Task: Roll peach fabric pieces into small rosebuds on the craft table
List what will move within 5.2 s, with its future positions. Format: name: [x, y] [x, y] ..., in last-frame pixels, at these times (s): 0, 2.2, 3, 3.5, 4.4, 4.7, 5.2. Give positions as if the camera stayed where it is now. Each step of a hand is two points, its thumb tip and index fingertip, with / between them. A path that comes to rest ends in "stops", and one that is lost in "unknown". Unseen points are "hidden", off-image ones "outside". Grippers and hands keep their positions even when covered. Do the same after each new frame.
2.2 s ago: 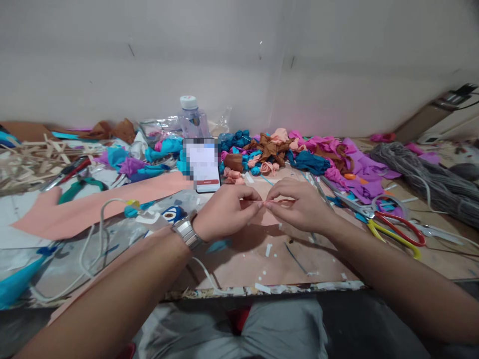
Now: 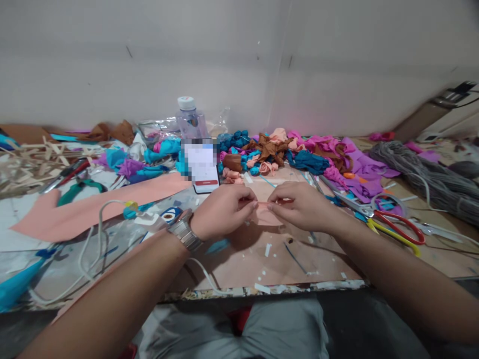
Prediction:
peach fabric strip: [263, 213] [233, 203] [220, 192] [220, 195] [218, 191] stops
left hand: [256, 204]/[254, 209] [174, 164]/[193, 160] [256, 198]/[254, 204] [258, 202]/[256, 205] [257, 202]/[251, 203] [255, 202]/[250, 200] [259, 206]/[250, 202]
right hand: [270, 205]/[272, 211] [268, 198]/[267, 204] [265, 202]/[261, 206] [260, 204]/[259, 209] [262, 204]/[260, 208] [263, 205]/[261, 210] [263, 206]/[263, 212]

